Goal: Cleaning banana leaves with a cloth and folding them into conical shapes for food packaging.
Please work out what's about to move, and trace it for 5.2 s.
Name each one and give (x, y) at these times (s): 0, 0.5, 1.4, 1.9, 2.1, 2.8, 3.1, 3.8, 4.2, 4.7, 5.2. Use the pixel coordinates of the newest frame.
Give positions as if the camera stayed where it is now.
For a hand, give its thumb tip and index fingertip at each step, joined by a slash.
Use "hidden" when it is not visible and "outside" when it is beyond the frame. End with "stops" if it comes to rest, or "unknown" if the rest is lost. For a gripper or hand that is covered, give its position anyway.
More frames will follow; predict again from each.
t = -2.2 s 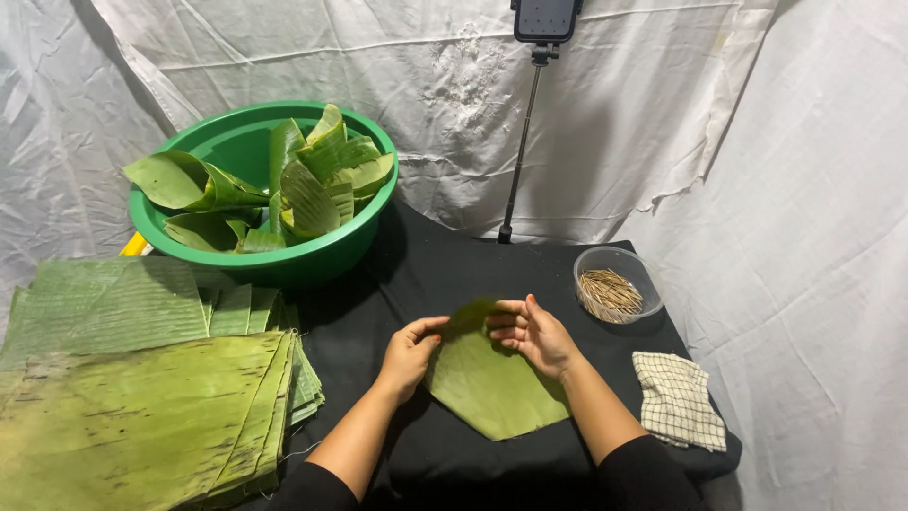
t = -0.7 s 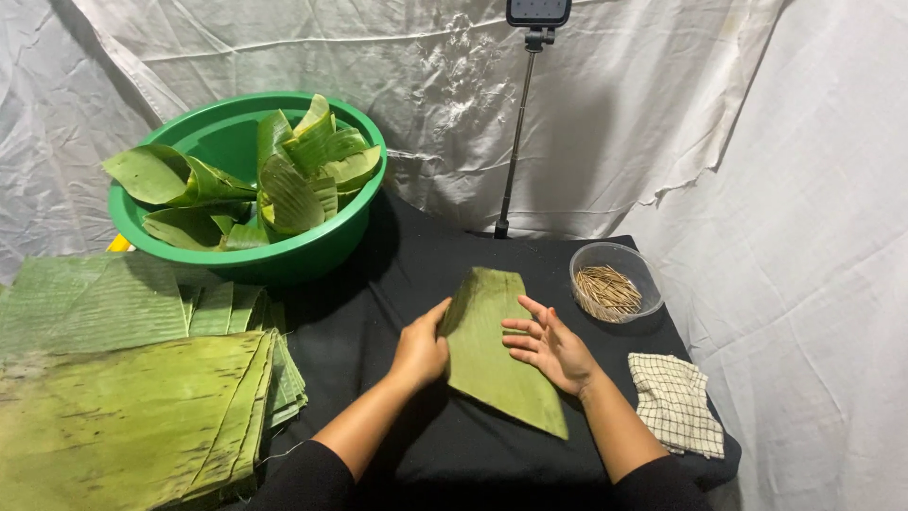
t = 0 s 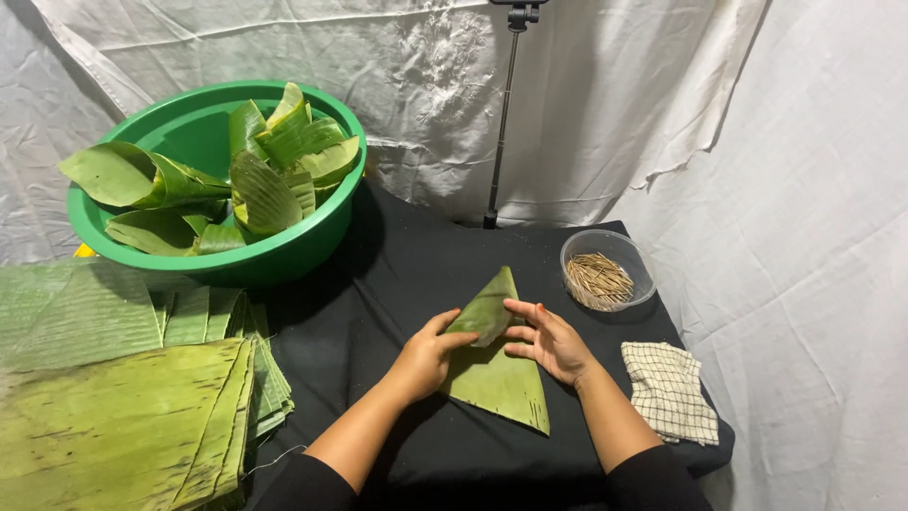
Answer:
trimmed green banana leaf: (494, 355) (472, 321) (477, 373) (472, 367) (471, 380) (487, 379) (485, 381) (489, 366) (485, 364) (479, 320) (475, 315)
left hand: (449, 345)/(479, 336) (432, 341)/(427, 315) (421, 325)/(406, 309) (407, 341)/(417, 318) (427, 342)/(421, 321) (439, 362)/(452, 344) (432, 356)/(435, 315) (411, 303)/(411, 303) (436, 365)/(426, 305) (419, 306)/(430, 298) (487, 371)/(505, 315)
right hand: (537, 305)/(507, 303) (552, 309)/(529, 292) (555, 377)/(544, 391) (518, 380)/(522, 345) (526, 379)/(515, 351) (565, 296)/(541, 291) (555, 301)/(533, 313) (522, 361)/(514, 326) (517, 356)/(526, 292) (529, 342)/(504, 323) (530, 334)/(516, 341)

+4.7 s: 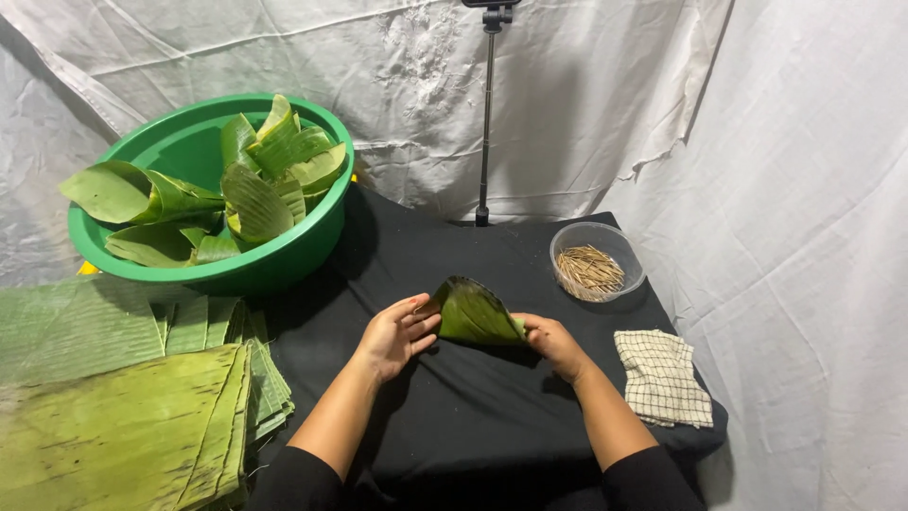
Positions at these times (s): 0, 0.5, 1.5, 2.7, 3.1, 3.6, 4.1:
trimmed green banana leaf: (475, 315) (471, 310) (475, 331) (486, 335) (488, 322) (488, 330) (486, 336)
left hand: (416, 304)/(426, 296) (485, 364)/(500, 309) (480, 362)/(495, 301) (482, 375)/(478, 337) (463, 354)/(475, 311) (493, 374)/(486, 332) (488, 339)/(499, 335)
right hand: (524, 333)/(500, 318) (526, 327)/(513, 334) (511, 361)/(496, 331) (502, 363)/(493, 320) (492, 348)/(505, 334) (498, 352)/(515, 352) (512, 326)/(514, 326)

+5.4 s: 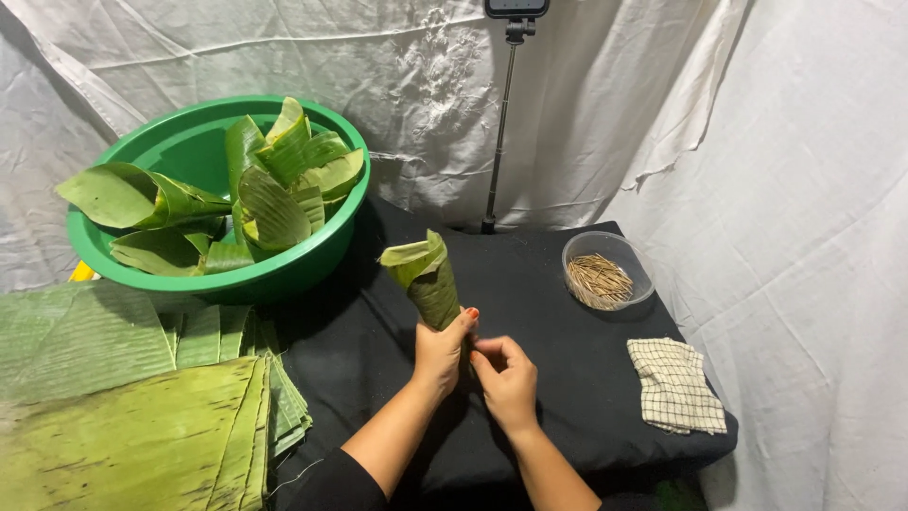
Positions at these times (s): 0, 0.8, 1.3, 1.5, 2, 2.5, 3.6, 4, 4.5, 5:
trimmed green banana leaf: (434, 295) (469, 301) (518, 293) (501, 282) (542, 266) (554, 260) (522, 261) (525, 261) (531, 261) (544, 263)
left hand: (474, 316)/(465, 314) (490, 347)/(469, 301) (501, 345)/(506, 302) (492, 329)/(486, 295) (548, 300)/(538, 281) (558, 296)/(553, 277) (557, 289)/(539, 281) (552, 291)/(524, 279) (550, 288)/(539, 275) (563, 294)/(556, 278)
right hand: (475, 357)/(476, 351) (475, 370)/(475, 352) (495, 369)/(503, 360) (568, 354)/(573, 343) (633, 311)/(623, 306) (605, 269)/(599, 274) (558, 312)/(561, 312) (563, 306)/(569, 311) (568, 301)/(572, 307) (568, 300)/(569, 303)

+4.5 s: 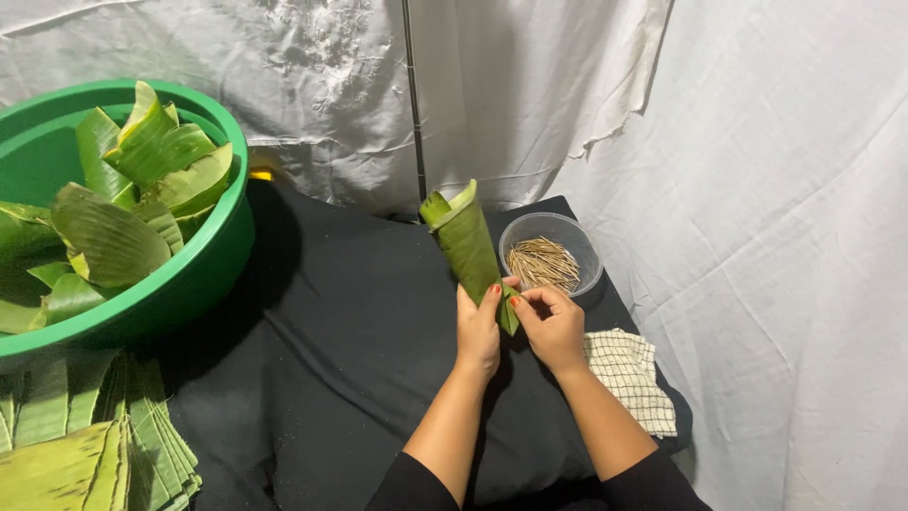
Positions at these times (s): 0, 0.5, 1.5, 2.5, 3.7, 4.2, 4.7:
trimmed green banana leaf: (471, 255) (486, 256) (456, 276) (516, 248) (498, 237) (504, 239) (512, 243)
left hand: (493, 285)/(482, 269) (508, 292)/(501, 272) (505, 289)/(462, 277) (520, 312)/(509, 268) (502, 300)/(482, 263) (504, 303)/(488, 266) (506, 306)/(495, 268)
right hand: (514, 299)/(519, 305) (515, 297)/(517, 300) (506, 312)/(498, 312) (519, 296)/(534, 281) (533, 289)/(536, 297) (532, 289)/(535, 295) (525, 296)/(535, 301)

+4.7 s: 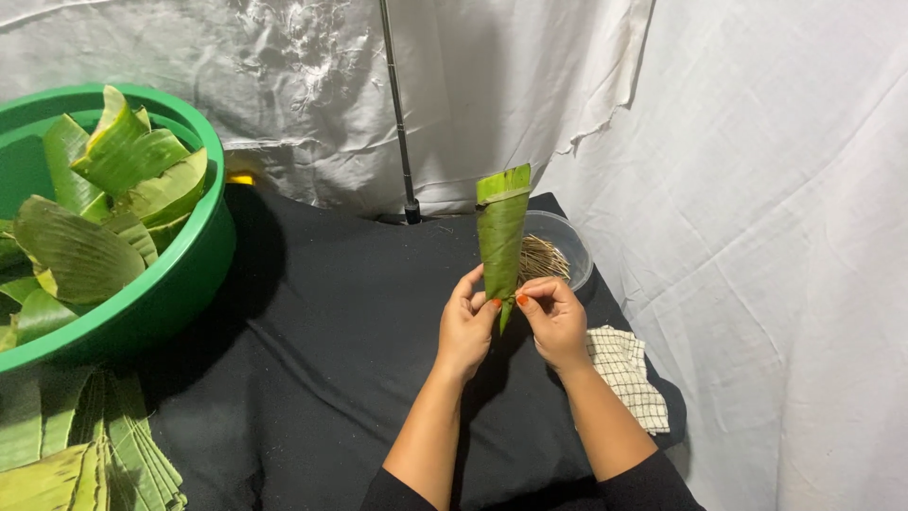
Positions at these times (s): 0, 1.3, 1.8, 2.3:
trimmed green banana leaf: (501, 241) (517, 244) (515, 242) (549, 267)
left hand: (496, 305)/(485, 267) (504, 306)/(494, 270) (503, 306)/(493, 270) (524, 335)/(507, 278)
right hand: (515, 295)/(525, 299) (520, 300)/(527, 299) (520, 299)/(523, 295) (526, 297)/(556, 259)

